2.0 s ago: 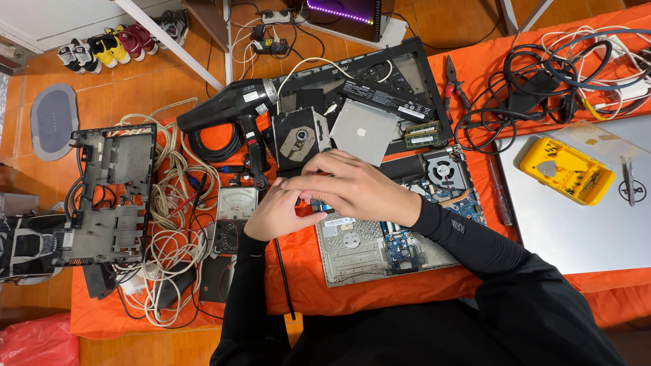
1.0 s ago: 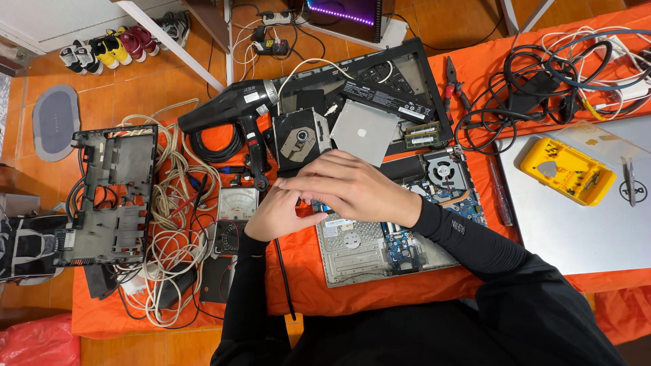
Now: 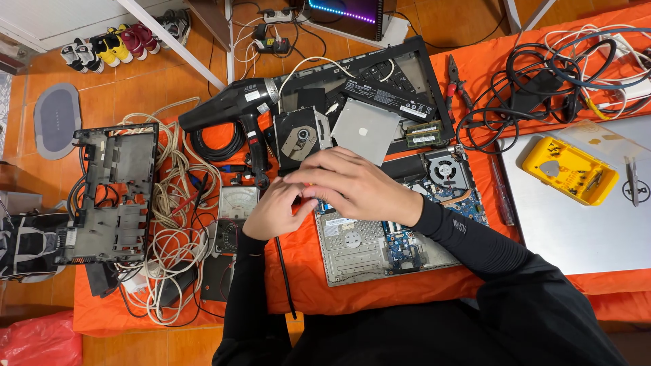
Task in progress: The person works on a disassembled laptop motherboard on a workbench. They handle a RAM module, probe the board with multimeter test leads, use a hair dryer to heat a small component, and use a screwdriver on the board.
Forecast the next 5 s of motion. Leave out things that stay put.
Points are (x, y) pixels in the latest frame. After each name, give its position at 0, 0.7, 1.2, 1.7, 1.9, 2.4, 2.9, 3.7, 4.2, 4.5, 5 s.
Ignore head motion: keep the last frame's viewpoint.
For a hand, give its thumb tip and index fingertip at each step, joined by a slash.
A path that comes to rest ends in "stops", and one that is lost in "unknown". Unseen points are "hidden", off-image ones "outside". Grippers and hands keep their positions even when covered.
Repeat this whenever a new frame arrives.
red and yellow screwdriver: (307, 186) (309, 182) (309, 176) (307, 181) (308, 181) (308, 177) (308, 178) (311, 169) (312, 168) (319, 165) (320, 162)
right hand: (310, 193)/(291, 177) (309, 193)/(294, 177) (312, 185)/(291, 168) (309, 189)/(292, 175) (313, 185)/(289, 169) (310, 186)/(290, 164) (314, 184)/(289, 164) (308, 187)/(289, 159) (310, 176)/(298, 153) (316, 173)/(306, 148) (319, 169)/(308, 145)

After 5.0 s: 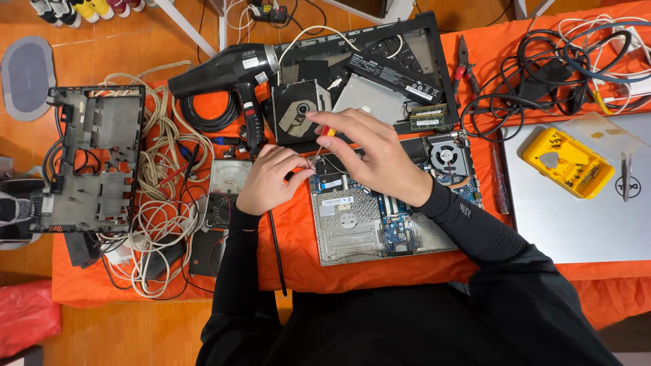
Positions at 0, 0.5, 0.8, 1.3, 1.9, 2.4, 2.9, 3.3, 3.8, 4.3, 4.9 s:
red and yellow screwdriver: (324, 135) (351, 143) (423, 164) outside hidden hidden hidden hidden (529, 150) (531, 208) (512, 218)
small blue circuit board with white ribbon cable: (320, 184) (320, 184) (320, 184) (320, 184) (320, 184) (320, 184) (320, 184) (320, 184) (320, 184) (312, 174) (315, 178)
left hand: (313, 173)/(305, 168) (307, 168)/(303, 164) (302, 162)/(302, 160) (321, 160)/(320, 155) (507, 176)/(528, 163) (543, 179)/(550, 172) (377, 154)/(378, 141) (318, 205)/(310, 170) (319, 201)/(313, 170) (313, 183)/(303, 163) (317, 184)/(309, 161)
right hand: (323, 143)/(313, 116) (332, 139)/(324, 107) (360, 126)/(358, 90) (389, 163)/(402, 129) outside outside (549, 129)/(588, 129) (547, 101)/(537, 104) (567, 116)/(631, 99) (542, 203)/(559, 214) (509, 209)/(516, 199)

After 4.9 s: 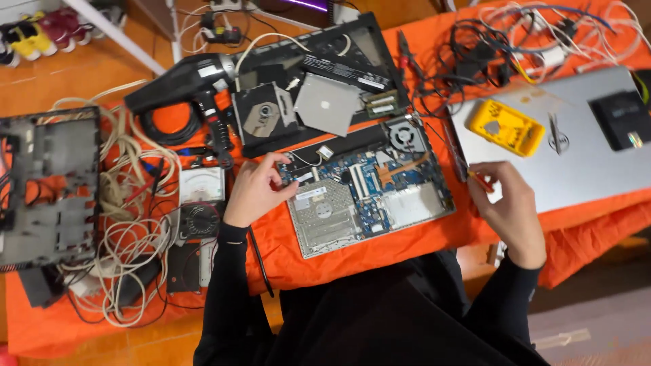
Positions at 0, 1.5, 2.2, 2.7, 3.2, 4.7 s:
red and yellow screwdriver: (476, 178) (458, 194) stops
small blue circuit board with white ribbon cable: (293, 178) (296, 176) (297, 182) (296, 190) stops
left hand: (296, 183)/(286, 161) (296, 186)/(294, 167) (298, 190)/(298, 174) (296, 199)/(297, 183) (295, 197)/(296, 189) (302, 209)/(305, 188)
right hand: (472, 180)/(477, 169) (361, 180)/(360, 171) (344, 185)/(347, 181) (345, 189)/(344, 182) (338, 199)/(335, 173) (334, 193)/(335, 174)

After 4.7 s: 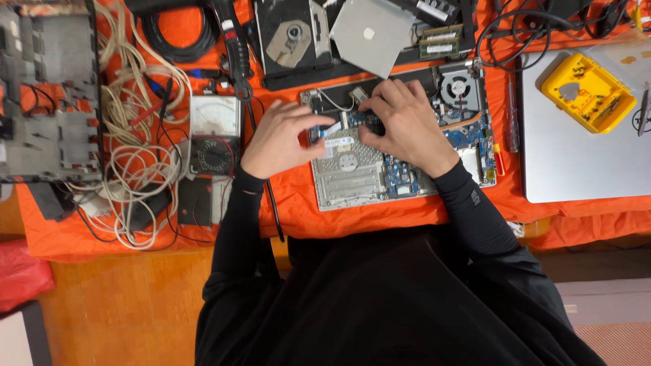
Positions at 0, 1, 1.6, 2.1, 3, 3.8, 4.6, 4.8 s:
small blue circuit board with white ribbon cable: (322, 130) (330, 127) (328, 125) (329, 125) (326, 125) (326, 128) (377, 71) (381, 60)
left hand: (325, 147)/(330, 124) (338, 135)/(331, 126) (334, 130)/(329, 121) (336, 130)/(328, 118) (334, 130)/(327, 122) (335, 133)/(331, 126) (375, 81)/(375, 37) (376, 78)/(371, 36)
right hand: (362, 133)/(367, 112) (366, 133)/(372, 109) (372, 136)/(375, 122) (373, 141)/(370, 132) (373, 139)/(373, 133) (380, 139)/(383, 133) (402, 88)/(422, 41) (402, 79)/(443, 12)

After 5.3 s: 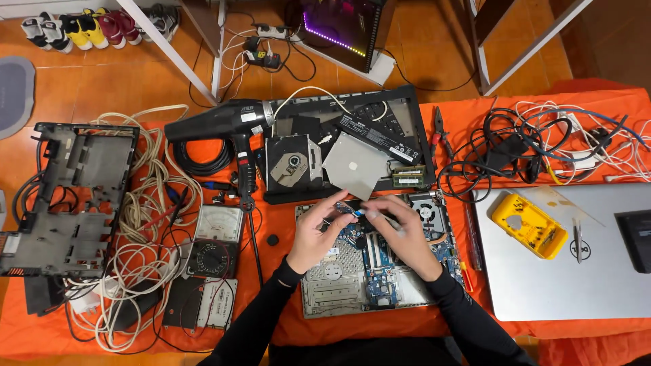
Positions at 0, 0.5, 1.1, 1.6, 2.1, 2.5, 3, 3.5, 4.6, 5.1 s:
right hand: (369, 216)/(367, 202) (365, 221)/(368, 217) (362, 224)/(363, 217) (361, 224)/(362, 216) (360, 225)/(360, 214) (360, 227)/(359, 217) (359, 229)/(359, 219) (362, 223)/(362, 212) (360, 220)/(361, 209) (358, 218)/(360, 210)

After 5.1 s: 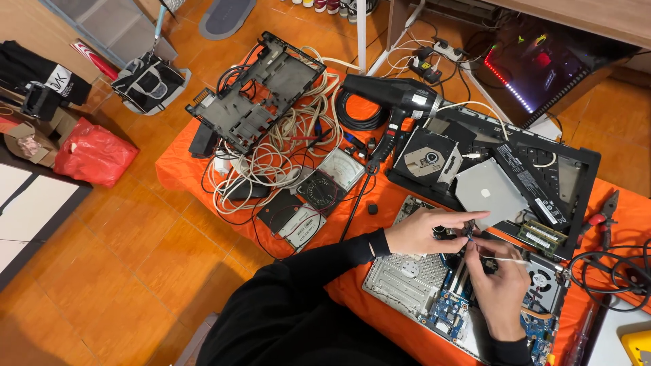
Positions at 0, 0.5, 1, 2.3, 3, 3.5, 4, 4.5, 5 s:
small blue circuit board with white ribbon cable: (473, 236) (472, 239) (460, 233) (453, 238) (459, 235) stops
left hand: (462, 247)/(486, 212) (461, 243)/(475, 221) (454, 241)/(466, 225) (450, 247)/(462, 228) (455, 246)/(468, 225) (456, 246)/(468, 227) (456, 243)/(466, 216) stops
right hand: (470, 245)/(477, 240) (473, 248)/(478, 243) (468, 247)/(466, 241) (463, 252)/(464, 244) (465, 249)/(468, 241) (466, 251)/(467, 241) (463, 253)/(468, 239) (460, 253)/(468, 238) (456, 254)/(463, 242)

